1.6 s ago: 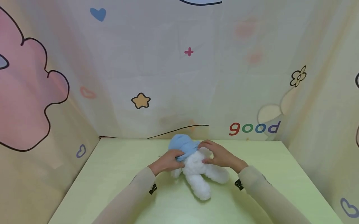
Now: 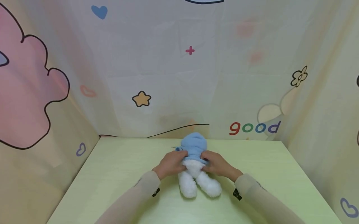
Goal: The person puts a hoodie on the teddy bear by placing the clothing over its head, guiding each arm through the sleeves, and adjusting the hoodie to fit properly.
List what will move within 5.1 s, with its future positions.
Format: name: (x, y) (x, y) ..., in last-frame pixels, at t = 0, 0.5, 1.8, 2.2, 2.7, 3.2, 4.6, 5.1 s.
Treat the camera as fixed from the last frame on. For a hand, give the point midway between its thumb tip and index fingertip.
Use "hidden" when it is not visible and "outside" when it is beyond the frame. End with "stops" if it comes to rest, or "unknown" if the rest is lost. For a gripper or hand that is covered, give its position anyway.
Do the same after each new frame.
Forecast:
white teddy bear: (194, 167) (194, 169) (189, 175) (190, 174) (192, 171) (192, 171) (194, 183) (195, 180)
small blue hoodie: (194, 147) (194, 148) (193, 153) (192, 153) (194, 151) (193, 151) (194, 162) (195, 161)
left hand: (187, 160) (186, 161) (184, 165) (186, 165) (185, 141) (190, 136) (189, 149) (190, 149)
right hand: (203, 162) (205, 163) (199, 167) (200, 168) (206, 143) (203, 137) (201, 147) (202, 147)

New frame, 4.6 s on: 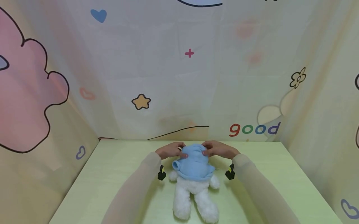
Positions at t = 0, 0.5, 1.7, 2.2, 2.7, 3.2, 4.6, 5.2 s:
white teddy bear: (194, 185) (196, 182) (193, 182) (194, 181) (193, 177) (195, 177) (194, 168) (195, 168)
small blue hoodie: (194, 164) (196, 163) (193, 165) (194, 166) (192, 160) (192, 160) (197, 147) (191, 150)
left hand: (189, 151) (190, 151) (187, 158) (187, 160) (182, 152) (182, 161) (186, 156) (185, 160)
right hand: (201, 149) (203, 149) (199, 155) (204, 158) (205, 155) (201, 158) (203, 151) (207, 153)

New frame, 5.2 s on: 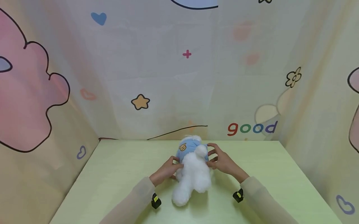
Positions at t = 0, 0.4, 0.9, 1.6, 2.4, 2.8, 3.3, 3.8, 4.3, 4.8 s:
small blue hoodie: (190, 149) (189, 146) (191, 146) (192, 151) (193, 162) (193, 163) (193, 155) (192, 157) (192, 157) (191, 160)
left hand: (184, 159) (183, 156) (187, 155) (190, 160) (187, 166) (186, 167) (182, 156) (182, 163) stops
right hand: (206, 152) (206, 157) (200, 153) (199, 160) (197, 163) (199, 166) (208, 157) (207, 161) (206, 162) (205, 163)

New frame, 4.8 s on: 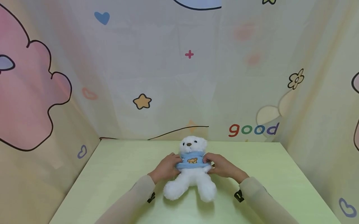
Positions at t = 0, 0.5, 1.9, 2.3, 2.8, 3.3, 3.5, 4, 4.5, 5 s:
left hand: (182, 165) (181, 161) stops
right hand: (206, 164) (207, 159) (208, 158) (207, 158) (208, 157) (206, 154) (207, 154) (208, 153) (208, 154) (209, 158)

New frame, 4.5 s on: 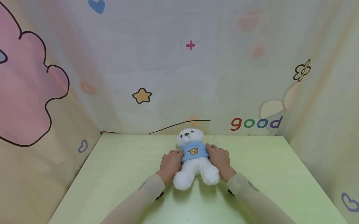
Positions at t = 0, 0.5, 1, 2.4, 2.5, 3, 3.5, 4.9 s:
right hand: (209, 149) (210, 153) (210, 158) (216, 155) stops

